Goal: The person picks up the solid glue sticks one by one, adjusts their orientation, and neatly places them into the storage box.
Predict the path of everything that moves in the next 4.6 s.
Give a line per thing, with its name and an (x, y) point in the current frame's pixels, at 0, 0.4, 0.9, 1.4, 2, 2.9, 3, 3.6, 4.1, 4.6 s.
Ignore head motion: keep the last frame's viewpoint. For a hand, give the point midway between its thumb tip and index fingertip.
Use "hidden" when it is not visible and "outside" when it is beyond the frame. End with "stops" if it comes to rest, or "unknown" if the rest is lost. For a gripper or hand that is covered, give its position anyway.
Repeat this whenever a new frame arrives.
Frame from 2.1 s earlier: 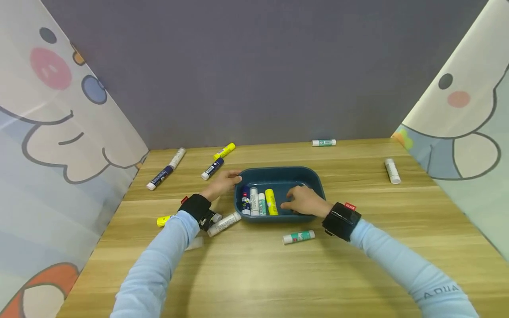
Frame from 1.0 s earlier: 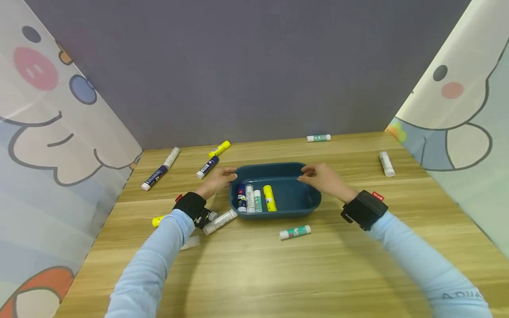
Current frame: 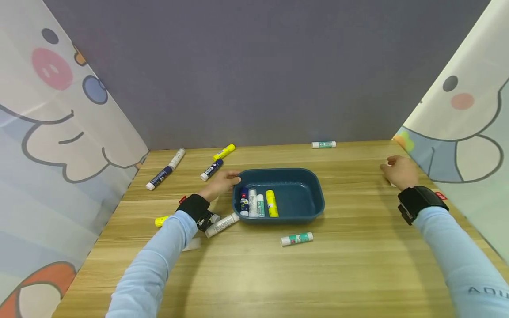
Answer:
white glue stick: (392, 173) (392, 173) (390, 172) (391, 171) (390, 171) (386, 169) (383, 167) (362, 159) (337, 165) (307, 181)
right hand: (391, 163) (403, 165) (402, 169) (399, 175) (402, 175) (394, 173) (390, 171) (366, 159) (339, 165) (308, 182)

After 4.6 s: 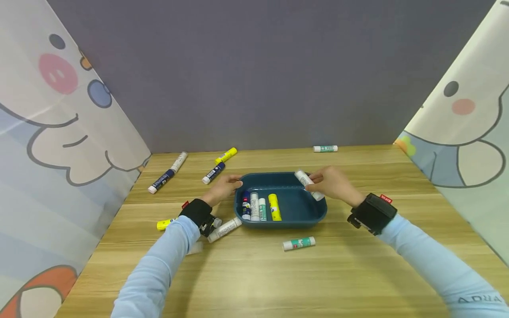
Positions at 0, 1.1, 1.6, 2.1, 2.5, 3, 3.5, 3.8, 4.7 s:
white glue stick: (309, 185) (287, 206) (286, 205) (284, 206) stops
right hand: (310, 186) (287, 210) (285, 211) (282, 210) (281, 209) (282, 208) (286, 207) (289, 207) (293, 248)

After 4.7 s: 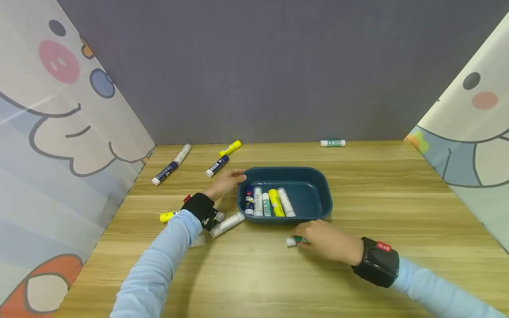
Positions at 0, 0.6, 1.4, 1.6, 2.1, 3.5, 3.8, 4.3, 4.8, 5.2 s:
green and white glue stick: (301, 240) (301, 241) (294, 229) (297, 214) (296, 196) (294, 205) stops
right hand: (296, 246) (298, 250) (292, 232) (295, 213) (294, 191) (315, 160) (335, 143) (332, 143) (330, 151) (330, 153)

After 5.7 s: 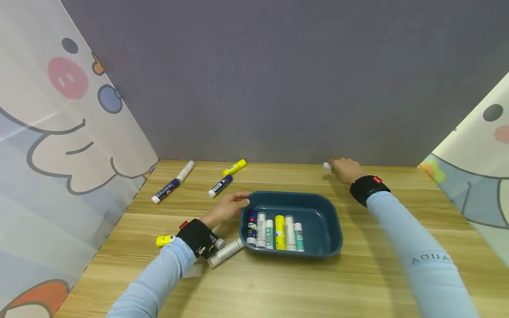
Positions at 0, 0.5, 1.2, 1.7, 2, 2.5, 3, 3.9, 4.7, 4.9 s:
green and white glue stick: (335, 168) (324, 165) (314, 198) (316, 225) (318, 231) (316, 235) (314, 235) (308, 236) stops
right hand: (334, 170) (321, 168) (313, 193) (314, 219) (313, 230) (312, 235) (311, 237) (308, 233) (317, 198) (318, 199)

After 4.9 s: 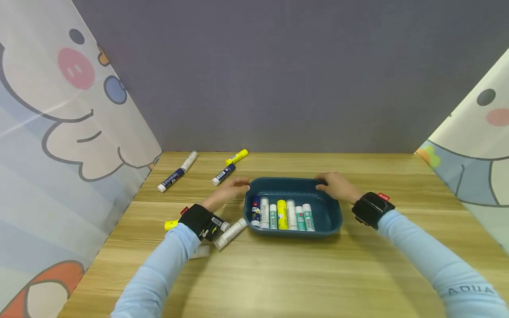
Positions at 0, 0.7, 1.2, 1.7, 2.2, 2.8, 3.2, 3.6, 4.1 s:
navy glue stick with white base: (224, 174) (224, 174) (224, 174) (224, 173) (224, 173) (224, 174) (235, 169) (249, 176) (262, 202)
left hand: (248, 185) (240, 187) (223, 167) (223, 172) (220, 172) (224, 173) (235, 171) (245, 179) (261, 204)

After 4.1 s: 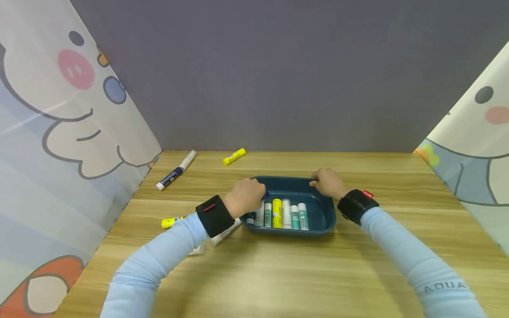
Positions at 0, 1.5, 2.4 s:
navy glue stick with white base: (256, 200) (270, 213) (270, 212)
left hand: (256, 201) (268, 215) (240, 156)

